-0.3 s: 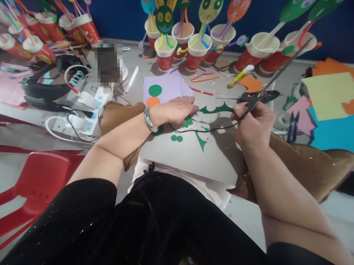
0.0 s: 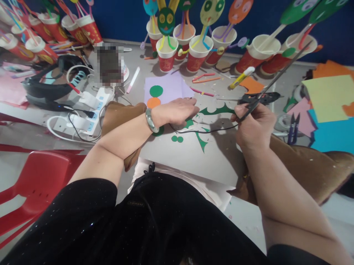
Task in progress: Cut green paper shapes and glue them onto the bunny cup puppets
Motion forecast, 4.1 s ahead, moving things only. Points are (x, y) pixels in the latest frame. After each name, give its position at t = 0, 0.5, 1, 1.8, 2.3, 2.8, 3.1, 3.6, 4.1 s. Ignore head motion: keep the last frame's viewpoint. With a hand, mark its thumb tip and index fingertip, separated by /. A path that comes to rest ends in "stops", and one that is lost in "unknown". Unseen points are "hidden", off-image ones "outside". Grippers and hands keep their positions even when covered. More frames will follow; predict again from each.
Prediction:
black-handled scissors: (261, 96) (263, 94) (280, 93) (266, 93) (220, 112) (224, 111) stops
long scalloped green paper scrap: (217, 110) (217, 110) (217, 110) (223, 111) (218, 77) (227, 90) stops
left hand: (180, 121)/(188, 120) (179, 120)/(190, 119) (193, 109)/(201, 111) (214, 114)/(210, 117) (213, 88)/(206, 89) (218, 101)/(215, 98) (220, 102)/(215, 100) (220, 102)/(215, 101) (217, 101)/(214, 99)
right hand: (233, 105)/(238, 111) (235, 106)/(239, 110) (247, 102)/(251, 107) (232, 104)/(238, 111) (214, 123)/(214, 128) (220, 125)/(215, 129) stops

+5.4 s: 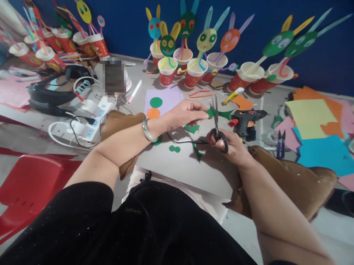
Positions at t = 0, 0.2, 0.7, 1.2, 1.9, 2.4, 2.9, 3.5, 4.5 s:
long scalloped green paper scrap: (220, 113) (220, 114) (220, 114) (219, 116) (206, 107) (207, 109) (206, 108) stops
left hand: (210, 115)/(205, 117) (210, 116)/(204, 119) (210, 116)/(203, 119) (207, 115)/(203, 117) (216, 120)/(212, 117) (223, 110)/(205, 116) (222, 112)/(205, 115) (223, 115)/(205, 118) (219, 115)/(202, 118)

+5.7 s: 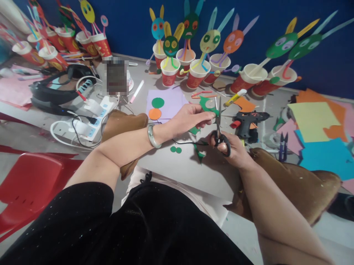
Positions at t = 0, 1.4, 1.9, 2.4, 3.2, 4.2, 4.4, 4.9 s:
left hand: (221, 113)/(209, 120) (225, 116)/(213, 123) (227, 116)/(211, 122) (223, 117)/(207, 121) (223, 118)/(204, 122) stops

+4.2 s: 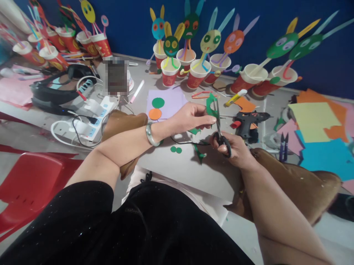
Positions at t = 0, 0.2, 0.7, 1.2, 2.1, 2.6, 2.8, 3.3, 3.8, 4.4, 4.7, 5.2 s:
long scalloped green paper scrap: (211, 106) (211, 106) (213, 106) (212, 107) (214, 108) (212, 108) (214, 105) (217, 106) (218, 105) (222, 104) stops
left hand: (226, 121)/(206, 124) (225, 121)/(206, 124) (226, 120)/(204, 123) (215, 120)/(202, 123) (211, 119)/(199, 119) (212, 117)/(202, 119) (209, 116)/(200, 118) (210, 119)/(202, 122) (211, 119)/(203, 123) (231, 125)/(206, 125) (230, 119)/(205, 124) (230, 119)/(206, 125)

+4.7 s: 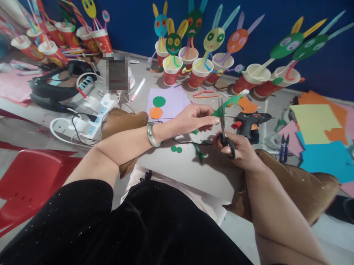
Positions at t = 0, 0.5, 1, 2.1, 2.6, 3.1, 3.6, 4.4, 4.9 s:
long scalloped green paper scrap: (227, 104) (227, 104) (228, 105) (228, 106) (230, 109) (232, 109) (230, 111) (226, 116) (226, 116)
left hand: (232, 119)/(207, 124) (232, 119)/(207, 125) (232, 120)/(208, 125) (231, 122)/(210, 127) (230, 121)/(208, 125) (234, 123)/(210, 119) (226, 120)/(204, 119) (214, 114)/(206, 116) (216, 113)/(207, 115)

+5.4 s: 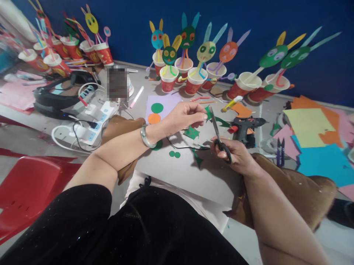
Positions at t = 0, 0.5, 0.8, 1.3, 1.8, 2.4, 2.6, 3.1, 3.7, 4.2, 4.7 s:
black-handled scissors: (217, 135) (217, 134) (216, 134) (233, 126) (226, 129) (226, 128) (226, 130) (262, 121) (214, 135) stops
long scalloped green paper scrap: (218, 120) (194, 132) (194, 132) hidden hidden hidden hidden hidden hidden hidden hidden
small green paper circle: (208, 114) (208, 114) (207, 112) (212, 130) (211, 139) (213, 140) (213, 142) (211, 119) (213, 121) stops
left hand: (211, 116)/(202, 118) (209, 113)/(203, 116) (208, 111)/(203, 113) (210, 128)/(206, 133) (209, 128)/(208, 138) (215, 142)/(210, 141) (210, 146)/(208, 143) (211, 120)/(204, 120) (218, 123)/(207, 123) (220, 123)/(210, 125) (223, 122)/(210, 126)
right hand: (217, 153)/(220, 155) (214, 152)/(216, 154) (214, 150)/(217, 153) (214, 139)/(220, 145) (205, 140)/(213, 142) (204, 142)/(214, 143) (202, 146)/(213, 146) (241, 126)/(240, 134) (212, 152)/(204, 150) (210, 151)/(206, 150) (210, 151)/(207, 151)

